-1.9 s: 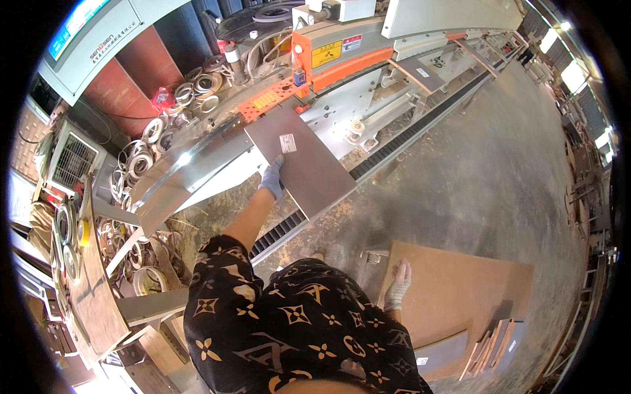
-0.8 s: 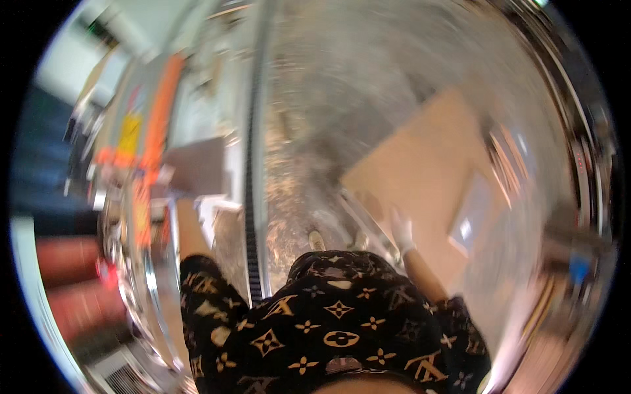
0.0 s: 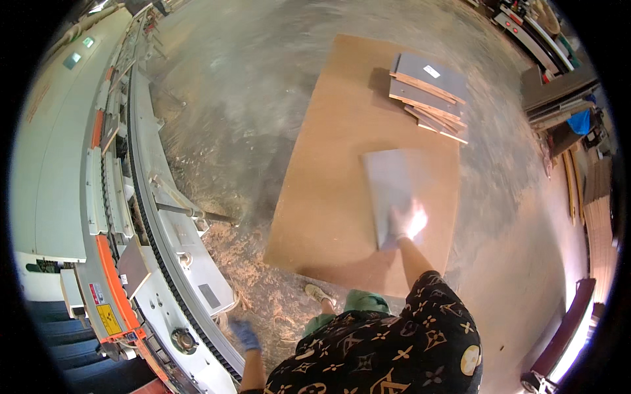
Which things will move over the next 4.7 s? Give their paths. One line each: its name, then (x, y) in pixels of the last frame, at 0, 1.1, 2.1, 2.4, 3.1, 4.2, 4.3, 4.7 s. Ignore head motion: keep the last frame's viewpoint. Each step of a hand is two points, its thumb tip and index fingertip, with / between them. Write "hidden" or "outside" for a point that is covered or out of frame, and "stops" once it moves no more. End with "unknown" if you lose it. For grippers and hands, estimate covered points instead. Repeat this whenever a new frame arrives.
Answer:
grey-brown rectangular panel with label: (396, 197) (192, 353) (165, 302) (110, 187) stops
small grey panel with label: (431, 76) (431, 76) (431, 76) (431, 76) (431, 76) (433, 105) (432, 122) (406, 241)
left hand: (245, 315)/(234, 311) (196, 354)/(199, 350) (155, 314)/(161, 307) (182, 288)/(178, 287) (391, 233)/(370, 200) (377, 233)/(363, 207) (369, 237)/(353, 217) (358, 257)/(343, 240)
right hand: (396, 209)/(413, 200) (290, 267)/(288, 263) (309, 275)/(313, 266) (407, 229)/(413, 224) (458, 135)/(460, 141) (404, 186)/(405, 193) (395, 204)/(395, 211) (392, 275)/(392, 274)

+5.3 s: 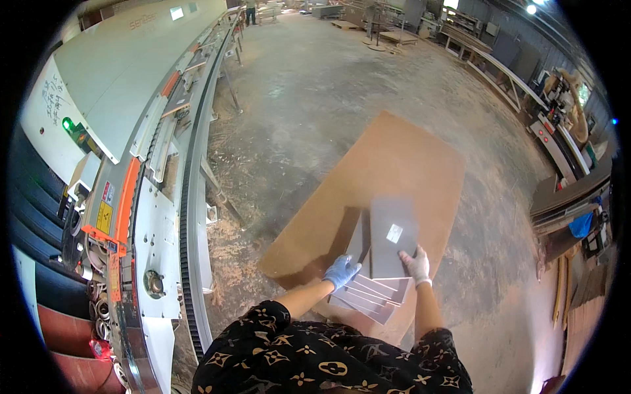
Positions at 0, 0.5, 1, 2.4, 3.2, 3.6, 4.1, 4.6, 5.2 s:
small grey panel with label: (393, 236) (290, 257) (130, 295) (127, 198) (127, 198) (127, 198) hidden hidden hidden
small grey panel with label: hidden (389, 252) (389, 252) (386, 251) (159, 271) (132, 262) (139, 248) (127, 171) (127, 171)
small grey panel with label: hidden hidden hidden hidden (378, 264) (378, 264) (378, 264) (394, 251) (294, 250)
left hand: (363, 266)/(354, 256) (289, 266)/(288, 263) (160, 287)/(162, 292) (284, 255)/(278, 257) (184, 275)/(183, 276) (144, 264)/(149, 270) (147, 251)/(151, 253) (192, 226)/(186, 223) (300, 264)/(304, 264)
right hand: (404, 256)/(419, 246) (334, 272)/(341, 251) (292, 278)/(289, 266) (386, 257)/(404, 252) (315, 270)/(317, 259) (302, 267)/(304, 258) (314, 272)/(317, 264) (398, 260)/(420, 260) (334, 265)/(343, 251)

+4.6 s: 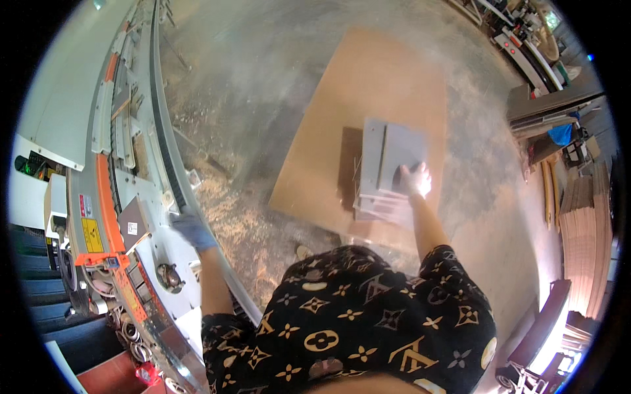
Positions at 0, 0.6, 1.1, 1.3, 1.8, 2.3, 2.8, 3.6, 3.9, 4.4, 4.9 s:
small grey panel with label: (403, 160) (315, 187) (164, 277) (151, 278) (146, 276) (135, 243) (98, 201) (98, 201) (98, 201) (98, 201) hidden
notched grey panel with drilled holes: hidden (391, 162) (391, 162) (391, 162) (391, 162) (391, 162) (402, 171) (233, 328) (186, 371) (152, 368) (128, 343)
left hand: (186, 212)/(178, 212) (316, 201)/(317, 199) (179, 271)/(183, 271) (159, 275)/(164, 272) (154, 275)/(158, 270) (131, 246)/(135, 242) (362, 196)/(352, 190) (241, 329)/(240, 320) (221, 353)/(218, 342) (200, 330)/(203, 323) (177, 295)/(180, 289)
right hand: (405, 168)/(425, 163) (350, 189)/(354, 173) (325, 199)/(321, 188) (323, 198)/(320, 187) (325, 197)/(324, 187) (381, 187)/(388, 176) (420, 178)/(431, 169) (282, 263)/(274, 258) (220, 314)/(216, 309) (193, 312)/(193, 306) (240, 243)/(236, 243)

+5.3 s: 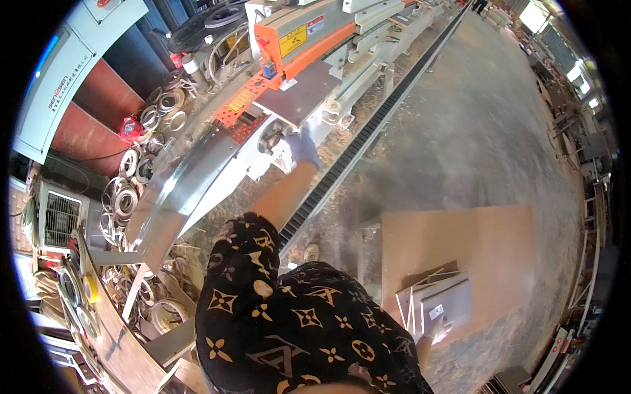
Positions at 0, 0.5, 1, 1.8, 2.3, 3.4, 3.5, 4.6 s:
small grey panel with label: (446, 309) (442, 294) (408, 240) (268, 121) (278, 115) (371, 70) stops
notched grey panel with drilled holes: hidden hidden (441, 307) (441, 307) (441, 307) (436, 296) (433, 297) (246, 148)
left hand: (304, 126)/(294, 130) (413, 284)/(407, 271) (389, 244)/(386, 245) (263, 125)/(264, 131) (272, 119)/(276, 124) (389, 268)/(388, 262) (394, 272)/(392, 265) (228, 172)/(235, 171)
right hand: (442, 312)/(450, 320) (431, 299)/(443, 302) (429, 283)/(437, 276) (394, 258)/(399, 252) (393, 254)/(397, 249) (427, 307)/(439, 317) (424, 307)/(436, 316) (269, 158)/(270, 157)

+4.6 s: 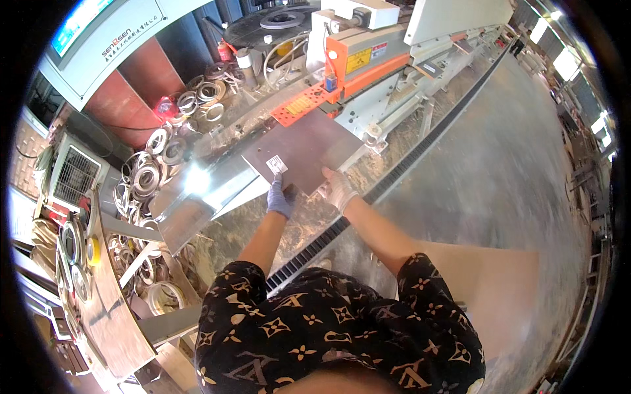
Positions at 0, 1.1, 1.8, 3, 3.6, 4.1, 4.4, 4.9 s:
notched grey panel with drilled holes: (302, 153) (361, 111) hidden hidden hidden hidden hidden hidden
notched grey panel with drilled holes: hidden (441, 336) (461, 330) (307, 142) (373, 134) (510, 207) stops
small grey panel with label: hidden hidden (444, 339) (444, 339) (444, 339) (441, 336) (440, 332) (429, 293)
left hand: (279, 172)/(285, 172) (363, 144)/(358, 142) (414, 284)/(412, 279) (279, 159)/(282, 161) (312, 128)/(321, 133) (348, 172)/(350, 166) (379, 275)/(377, 278) (418, 295)/(412, 290)
right hand: (323, 168)/(322, 166) (424, 348)/(429, 362) (417, 328)/(425, 334) (394, 254)/(388, 251) (418, 292)/(416, 292) (435, 347)/(452, 355) (431, 337)/(441, 345) (418, 319)/(424, 318)

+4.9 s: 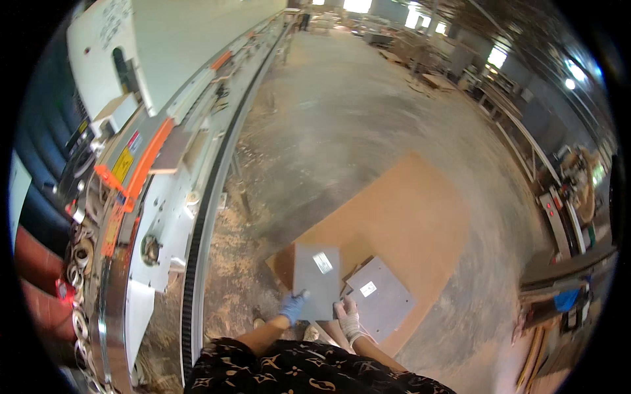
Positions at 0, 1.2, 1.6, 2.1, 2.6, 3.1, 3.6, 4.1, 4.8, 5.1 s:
small grey panel with label: (317, 282) (140, 235) (150, 212) (183, 140) (183, 140) (183, 140) (183, 140) (183, 140) hidden hidden
notched grey panel with drilled holes: (380, 298) (380, 298) (380, 298) (377, 302) (332, 299) (277, 270) (152, 271) (136, 253) (151, 208) (164, 179)
left hand: (308, 292)/(305, 291) (143, 241)/(146, 249) (148, 214)/(153, 220) (198, 242)/(194, 234) (301, 301)/(296, 297) (262, 301)/(257, 292) (158, 288)/(161, 289) (139, 268)/(144, 267) (161, 215)/(163, 211) (224, 270)/(224, 261)
right hand: (336, 306)/(344, 299) (291, 299)/(291, 299) (305, 305)/(310, 304) (382, 316)/(402, 319) (338, 324)/(357, 311) (322, 283)/(324, 275) (297, 292)/(295, 291) (296, 293)/(296, 293) (371, 312)/(392, 313) (380, 310)/(401, 311)

